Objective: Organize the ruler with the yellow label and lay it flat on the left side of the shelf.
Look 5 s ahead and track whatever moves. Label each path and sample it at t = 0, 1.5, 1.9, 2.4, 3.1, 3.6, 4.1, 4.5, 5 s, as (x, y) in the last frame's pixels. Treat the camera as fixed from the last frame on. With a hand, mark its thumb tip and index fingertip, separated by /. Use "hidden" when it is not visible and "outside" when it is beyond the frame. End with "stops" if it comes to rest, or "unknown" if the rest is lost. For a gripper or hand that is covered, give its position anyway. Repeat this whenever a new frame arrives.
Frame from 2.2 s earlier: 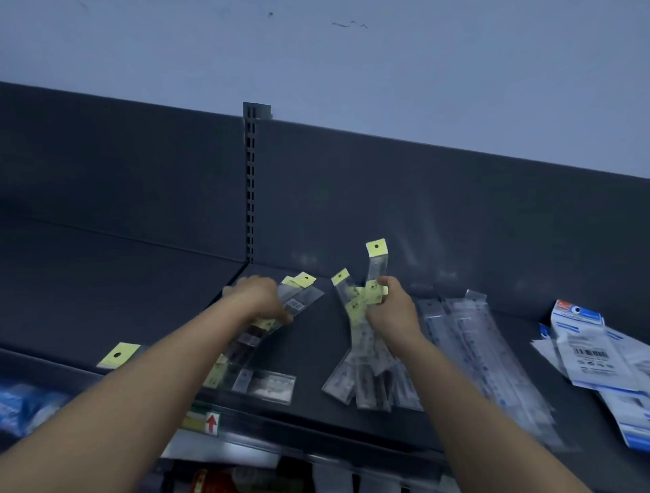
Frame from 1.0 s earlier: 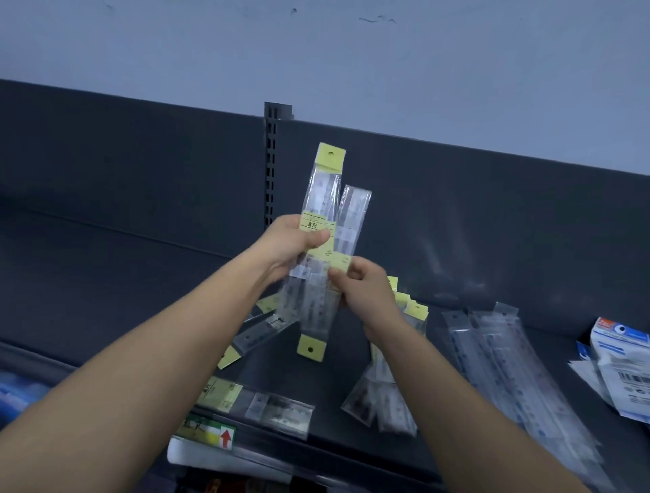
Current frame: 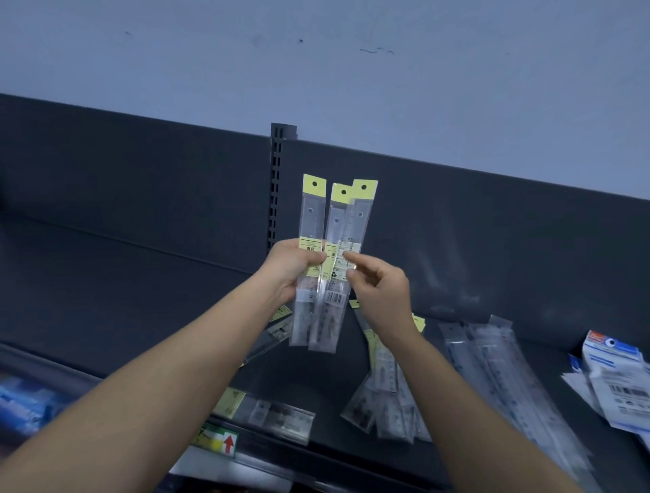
small bunch of yellow-label rulers: (317, 260) (395, 331) hidden hidden hidden hidden hidden hidden hidden
yellow-label ruler: hidden (273, 313) (271, 317) (301, 318) (339, 302) (345, 305) (338, 315) (322, 327) (317, 334)
yellow-label ruler: (272, 337) (272, 337) (288, 325) (288, 314) (312, 288) (344, 299) (332, 325) (310, 340) (302, 348)
yellow-label ruler: (227, 404) (227, 404) (227, 404) (227, 404) (227, 404) (227, 404) (227, 404) (209, 414) (228, 379)
left hand: (325, 262)/(328, 254) (374, 318)/(373, 298) (291, 323)/(281, 309) (299, 313)/(286, 313) (322, 281)/(337, 278) (326, 275)/(351, 280) (268, 393)/(271, 367) (245, 405)/(252, 385) (251, 377)/(253, 355)
right hand: (350, 270)/(345, 249) (394, 314)/(405, 313) (371, 328)/(384, 317) (332, 333)/(343, 320) (357, 293)/(349, 277) (357, 278)/(349, 278) (347, 297)/(357, 268) (330, 309)/(333, 286) (324, 314)/(324, 292)

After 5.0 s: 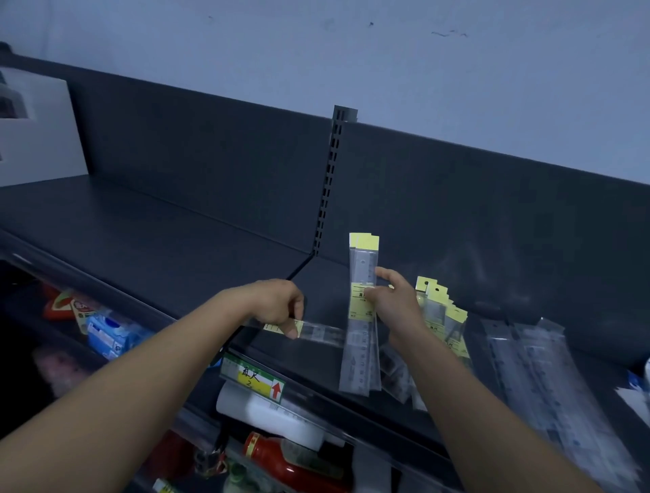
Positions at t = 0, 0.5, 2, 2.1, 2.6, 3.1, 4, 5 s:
stack of yellow-label rulers: (432, 337) (432, 337) (430, 340) (432, 342) (423, 351) (416, 342) (401, 285) (379, 326)
yellow-label ruler: (363, 307) (378, 291) hidden hidden hidden hidden hidden hidden
yellow-label ruler: (360, 305) (375, 289) hidden hidden hidden hidden hidden hidden
yellow-label ruler: (286, 328) (330, 272) hidden hidden hidden hidden hidden hidden
left hand: (296, 338)/(299, 320) (338, 261)/(352, 269) (421, 323)/(416, 319) (425, 332)/(419, 321) (418, 343)/(416, 322) (407, 334)/(409, 310) (388, 284)/(390, 259) (355, 343)/(355, 310)
right hand: (369, 291)/(370, 271) (381, 280)/(369, 263) (452, 326)/(446, 322) (456, 328)/(458, 322) (428, 331)/(437, 328) (419, 319)/(421, 310) (388, 317)/(390, 300) (401, 301)/(418, 326)

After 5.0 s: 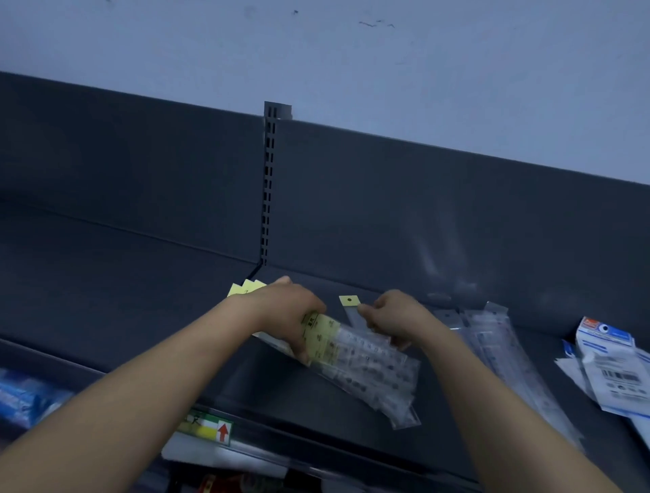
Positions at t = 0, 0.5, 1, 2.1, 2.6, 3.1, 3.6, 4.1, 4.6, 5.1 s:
stack of yellow-label rulers: (330, 344) (325, 348) (310, 327) (298, 332) (297, 331) (300, 331) (307, 333) (307, 328) stops
left hand: (310, 360)/(308, 323) (304, 360)/(329, 318) (309, 346)/(296, 313) (311, 346)/(299, 305) (248, 342)/(229, 322) (255, 347)/(244, 270) (265, 343)/(271, 299) (270, 340)/(263, 316) (282, 331)/(266, 316) (281, 319)/(277, 277)
right hand: (354, 306)/(374, 330) (365, 330)/(366, 335) (367, 280)/(363, 312) (365, 306)/(360, 306) (364, 314)/(360, 307) (360, 306)/(362, 307) (366, 311)/(368, 305) (368, 306)/(364, 305) (385, 317)/(377, 303) (369, 308)/(371, 298)

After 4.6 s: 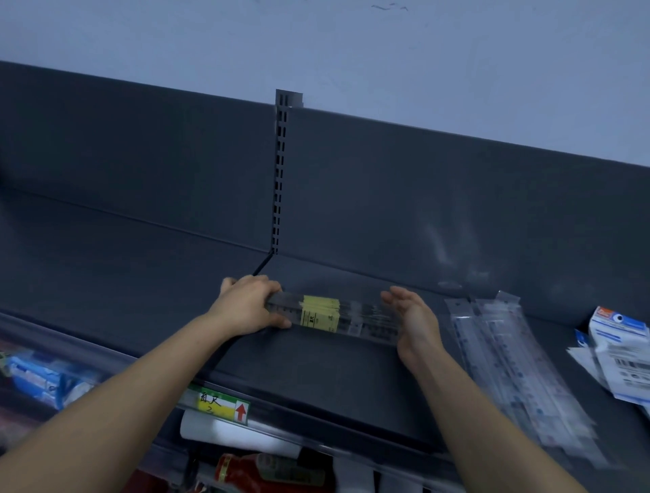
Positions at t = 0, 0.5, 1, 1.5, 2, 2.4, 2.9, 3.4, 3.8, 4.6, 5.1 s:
stack of yellow-label rulers: (323, 314) (320, 311) (317, 304) (320, 282) (322, 275) (320, 280) (317, 284) (315, 288) (315, 291) (309, 293) (306, 299)
left hand: (295, 318)/(279, 303) (294, 306)/(289, 265) (288, 295)/(294, 277) (293, 274)/(293, 248) (297, 267)/(301, 246) (299, 276)/(300, 252) (294, 290)/(285, 261) (290, 297)/(282, 264) (296, 281)/(284, 252) (290, 319)/(288, 279) (282, 327)/(286, 299)
right hand: (396, 305)/(389, 291) (380, 296)/(382, 286) (363, 301)/(365, 294) (359, 276)/(370, 270) (362, 270)/(372, 267) (352, 274)/(364, 272) (343, 291)/(357, 275) (343, 297)/(355, 281) (354, 292)/(369, 279) (336, 320)/(357, 294) (330, 334)/(351, 309)

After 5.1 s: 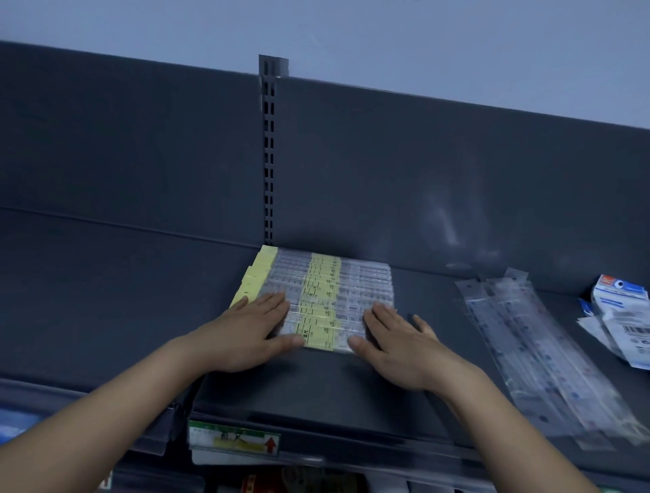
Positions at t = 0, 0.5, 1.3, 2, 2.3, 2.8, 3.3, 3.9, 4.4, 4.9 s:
left hand: (302, 341)/(293, 302) (298, 313)/(283, 272) (294, 290)/(286, 258) (316, 287)/(295, 255) (313, 295)/(294, 260) (300, 309)/(288, 271) (291, 320)/(271, 267) (278, 329)/(270, 287) (272, 325)/(255, 278) (280, 340)/(257, 279)
right hand: (352, 339)/(365, 305) (355, 303)/(369, 279) (354, 299)/(368, 276) (343, 280)/(357, 267) (340, 290)/(357, 271) (348, 306)/(361, 281) (347, 325)/(368, 294) (359, 340)/(377, 303) (406, 319)/(413, 293) (409, 306)/(408, 292)

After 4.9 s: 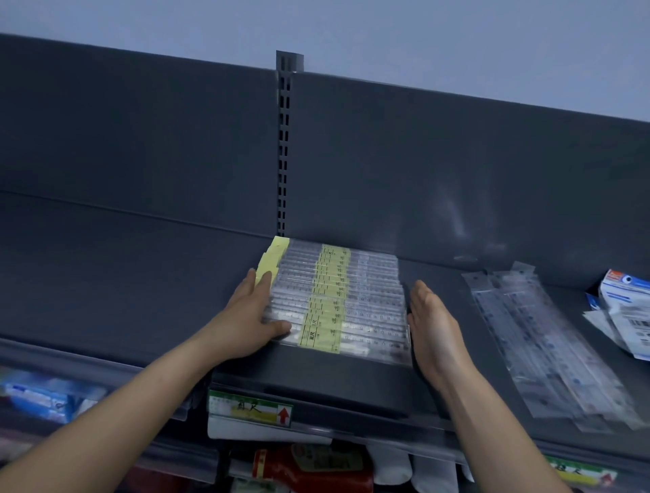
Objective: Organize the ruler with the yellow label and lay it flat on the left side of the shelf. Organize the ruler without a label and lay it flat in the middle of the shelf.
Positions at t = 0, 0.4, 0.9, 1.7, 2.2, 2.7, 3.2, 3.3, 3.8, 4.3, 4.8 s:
stack of clear unlabeled rulers: (540, 344) (540, 344) (540, 344) (540, 344) (540, 344) (540, 344) (551, 346) (559, 348) (530, 343) (488, 337) (502, 339)
short clear ruler: hidden hidden hidden hidden hidden hidden hidden hidden hidden (523, 303) (543, 315)
left hand: (292, 323)/(271, 265) (288, 303)/(270, 264) (258, 277)/(255, 243) (279, 264)/(276, 237) (279, 262)/(279, 240) (327, 248)/(326, 252) (438, 279)/(439, 272) (461, 293)/(458, 283) (519, 320)/(496, 302) (494, 306)/(464, 282) (453, 287)/(450, 294)
right hand: (416, 293)/(415, 281) (417, 289)/(416, 277) (411, 274)/(404, 270) (407, 277)/(401, 284) (404, 274)/(396, 280) (420, 279)/(426, 266) (525, 320)/(535, 302) (541, 331)/(558, 311) (526, 332)/(533, 328) (537, 312)/(536, 312) (553, 323)/(548, 313)

